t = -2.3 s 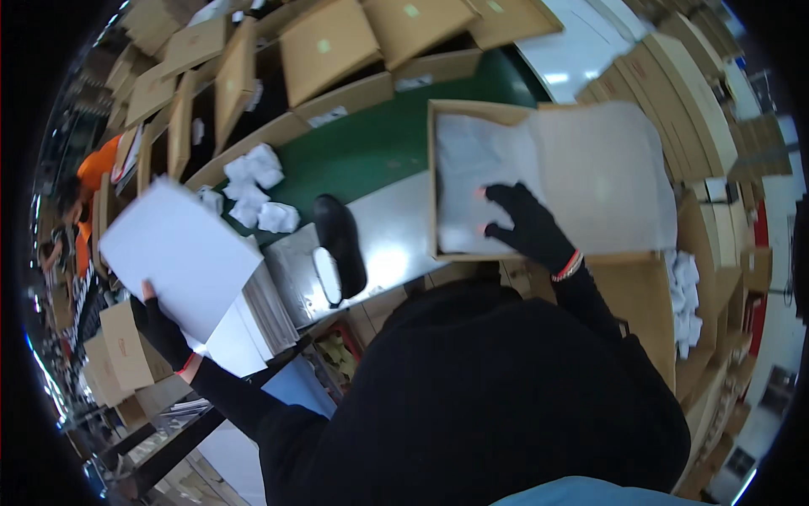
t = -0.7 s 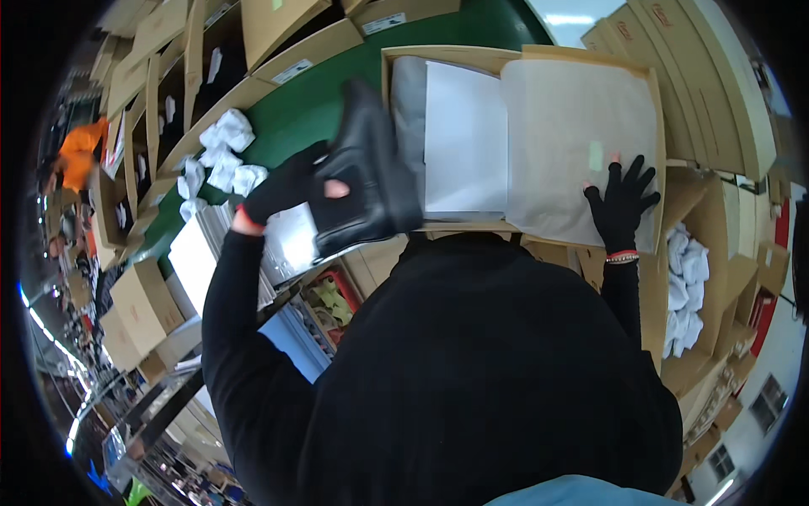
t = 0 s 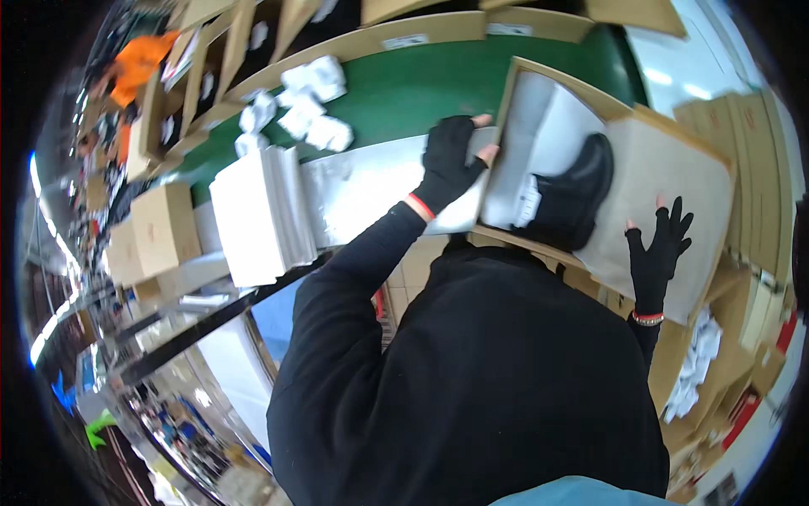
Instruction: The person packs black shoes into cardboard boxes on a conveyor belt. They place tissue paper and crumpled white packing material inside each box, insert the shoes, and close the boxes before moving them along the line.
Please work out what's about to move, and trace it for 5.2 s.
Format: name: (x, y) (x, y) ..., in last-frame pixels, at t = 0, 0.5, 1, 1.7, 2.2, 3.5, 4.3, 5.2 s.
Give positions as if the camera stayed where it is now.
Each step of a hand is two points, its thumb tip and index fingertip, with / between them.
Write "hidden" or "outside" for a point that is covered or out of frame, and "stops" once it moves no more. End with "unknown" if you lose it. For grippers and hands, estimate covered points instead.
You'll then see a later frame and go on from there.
cardboard shoe box: (607, 177) (563, 165) (563, 165) (602, 188) (605, 188) (604, 180) (563, 162) (562, 160)
black ankle boot: (571, 200) (567, 185) (591, 177) (565, 198) (565, 198) hidden hidden hidden
translucent tissue paper sheet: (651, 202) (636, 201) (636, 201) (649, 217) (644, 209) (551, 162) hidden hidden
crumpled white paper wad: (330, 134) (326, 131) (520, 211) (612, 125) (609, 125) hidden hidden hidden
left hand: (491, 153)/(483, 123) (350, 136)/(334, 125) (513, 233)/(526, 181) (597, 132)/(602, 113) (560, 125)/(560, 91) (474, 235)/(488, 225) (473, 134)/(466, 110) (493, 104)/(491, 100)
right hand: (629, 223)/(661, 196) (499, 208)/(503, 160) (521, 228)/(548, 168) (664, 272)/(692, 276) (647, 239)/(646, 225) (655, 157)/(684, 143) (532, 229)/(549, 193) (541, 242)/(560, 232)

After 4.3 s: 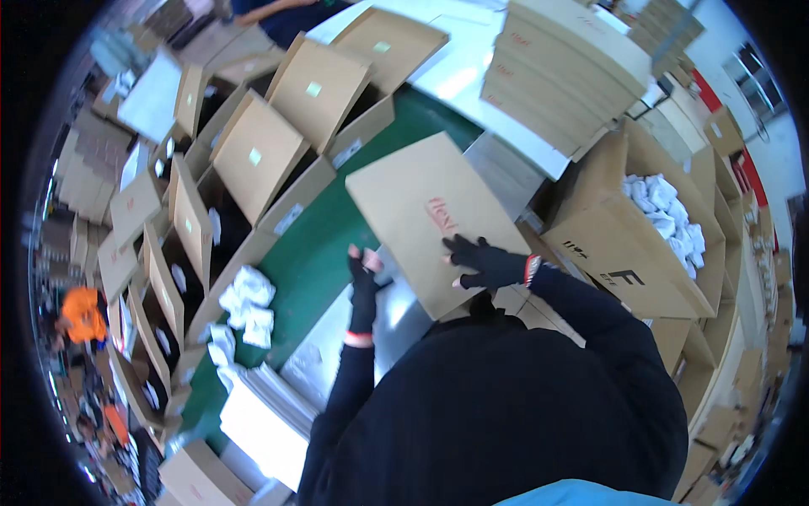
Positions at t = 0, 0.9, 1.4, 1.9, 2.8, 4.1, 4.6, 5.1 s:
cardboard shoe box: (436, 221) (441, 218) (445, 216) (550, 42) (569, 18) stops
cardboard shoe box: (325, 104) (325, 104) (325, 104) (325, 104) (325, 104) (412, 215) (422, 231) (424, 239)
black ankle boot: hidden hidden hidden hidden hidden (358, 260) (378, 286) (311, 398)
black ankle boot: hidden hidden hidden hidden hidden (381, 231) (388, 248) (300, 361)
left hand: (371, 259)/(355, 248) (367, 228)/(365, 225) (350, 235)/(370, 242) (422, 97)/(412, 85) (464, 159)/(438, 140) (409, 285)/(382, 283) (388, 281)/(349, 272) (316, 401)/(278, 404)
right hand: (462, 280)/(450, 248) (484, 280)/(492, 261) (511, 251)/(496, 249) (672, 134)/(652, 117) (677, 94)/(685, 85) (451, 289)/(441, 289) (451, 310)/(441, 302) (452, 302)/(438, 299)

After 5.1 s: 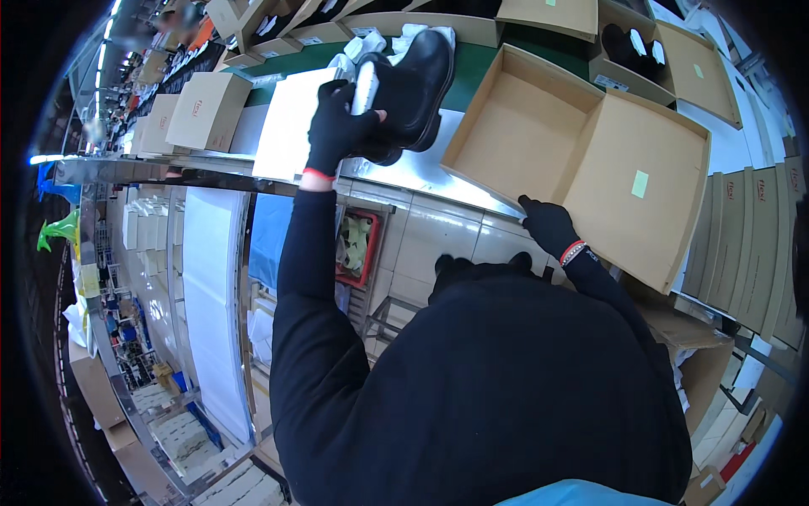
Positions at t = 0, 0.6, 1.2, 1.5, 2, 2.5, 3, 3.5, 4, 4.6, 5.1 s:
cardboard shoe box: (579, 158) (594, 158) (577, 149) (602, 165) stops
black ankle boot: (411, 89) (406, 136) stops
translucent tissue paper sheet: hidden hidden (196, 265) (184, 280) (234, 276) (436, 157) (585, 148) (621, 166) (577, 157) (554, 132) (560, 138)
left hand: (380, 116)/(355, 89) (276, 212)/(283, 216) (195, 249)/(198, 246) (189, 247)/(194, 236) (221, 266)/(207, 268) (351, 165)/(323, 138) (463, 96)/(450, 72) (490, 155)/(483, 114) (507, 148)/(503, 107) (500, 140)/(493, 112) (512, 72)/(506, 61)
right hand: (526, 218)/(523, 204) (547, 202)/(549, 186) (513, 195)/(516, 181) (392, 210)/(384, 218) (356, 175)/(358, 164) (748, 168)/(745, 138) (784, 265)/(785, 235) (737, 239)/(757, 202) (576, 124)/(566, 91) (560, 78)/(561, 52) (573, 117)/(573, 95)

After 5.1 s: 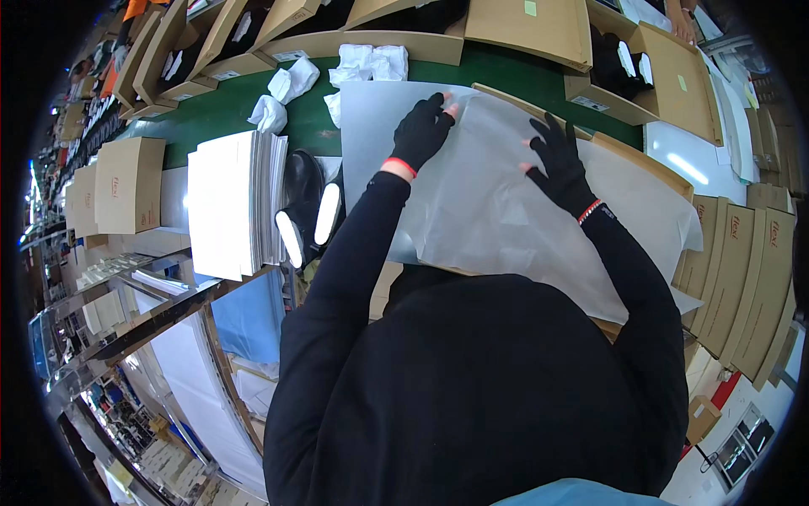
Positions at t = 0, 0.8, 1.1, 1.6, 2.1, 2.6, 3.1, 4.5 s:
cardboard shoe box: (562, 209) (564, 204) (580, 215) (575, 217) (573, 199) (585, 229) stops
black ankle boot: (297, 206) (297, 206) (297, 206) (297, 206) (299, 207) (274, 239) (533, 208) (535, 176)
translucent tissue paper sheet: (512, 196) (505, 192) (531, 204) (541, 213) (540, 214) (589, 253) stops
left hand: (452, 114)/(442, 95) (449, 229)/(444, 203) (458, 218)/(457, 187) (445, 245)/(433, 209) (313, 249)/(294, 241) (177, 235)/(196, 214) (442, 210)/(434, 187) (352, 99)/(350, 79)
right hand: (527, 165)/(528, 138) (486, 160)/(494, 102) (509, 188)/(526, 139) (520, 224)/(528, 164) (500, 243)/(514, 180) (491, 223)/(496, 173) (560, 206)/(533, 200) (491, 247)/(501, 228)

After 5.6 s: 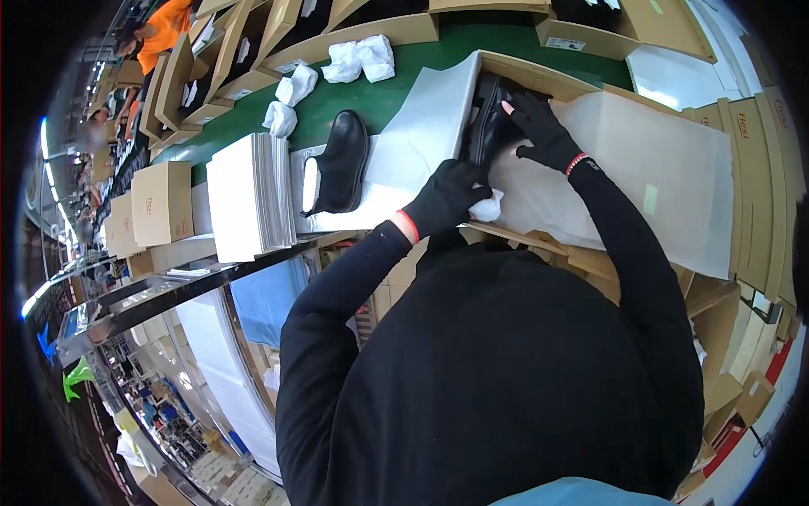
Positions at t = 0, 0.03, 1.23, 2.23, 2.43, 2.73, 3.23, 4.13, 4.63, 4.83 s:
black ankle boot: (493, 124) (493, 124) (482, 131) (526, 114) hidden hidden hidden hidden hidden hidden
translucent tissue paper sheet: (562, 177) (562, 177) (562, 177) (562, 177) (587, 175) (596, 174) (575, 164) (575, 157) (629, 183) (632, 186)
crumpled white paper wad: (487, 205) (487, 204) (470, 213) hidden hidden hidden hidden hidden hidden hidden
white card sheet: hidden hidden hidden hidden hidden hidden (227, 209) (202, 138) (511, 145) (517, 153)
left hand: (474, 212)/(493, 189) (471, 212)/(490, 189) (470, 207)/(477, 196) (543, 246)/(554, 216) (519, 248)/(529, 217) (442, 209)/(444, 203) (218, 179)/(210, 181) (185, 160)/(190, 151) (488, 125)/(482, 106) (485, 129)/(481, 109)
right hand: (519, 145)/(505, 102) (518, 144)/(506, 101) (519, 150)/(495, 112) (423, 248)/(378, 195) (543, 161)/(542, 133) (546, 218)/(545, 166) (477, 228)/(486, 170) (435, 188)/(438, 141) (599, 227)/(624, 201) (605, 238)/(631, 215)

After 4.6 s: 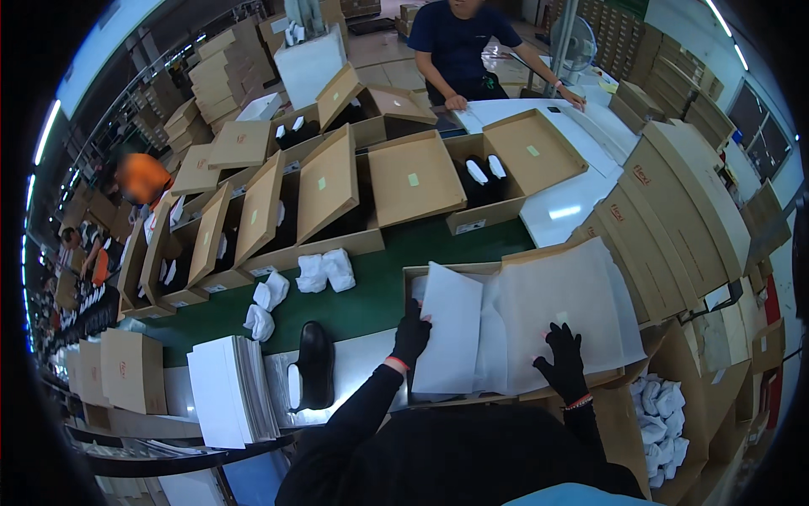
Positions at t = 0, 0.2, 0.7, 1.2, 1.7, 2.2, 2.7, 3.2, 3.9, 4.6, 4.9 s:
black ankle boot: (312, 368) (312, 368) (312, 368) (314, 367) (408, 352) (479, 356) (483, 355) (488, 344) (485, 355) stops
white card sheet: (449, 329) (454, 334) (462, 336) (454, 308) stops
crumpled white paper wad: (259, 323) (259, 323) (259, 323) (259, 323) (259, 323) (259, 323) (267, 318) (348, 333) (464, 337) (493, 287) (497, 287)
left hand: (427, 317)/(420, 302) (427, 321)/(420, 306) (435, 326)/(427, 300) (339, 364)/(321, 337) (398, 364)/(391, 321) (469, 355)/(463, 322) (294, 333)/(272, 320) (338, 354)/(339, 331) (447, 356)/(447, 319) (488, 302)/(487, 276) (489, 291)/(491, 276)
right hand: (533, 361)/(545, 333) (541, 365)/(555, 339) (542, 367)/(563, 336) (543, 359)/(571, 330) (547, 362)/(582, 339) (544, 363)/(580, 339) (479, 353)/(507, 315) (405, 372)/(422, 326) (472, 354)/(482, 332) (569, 359)/(597, 344) (565, 359)/(581, 355)

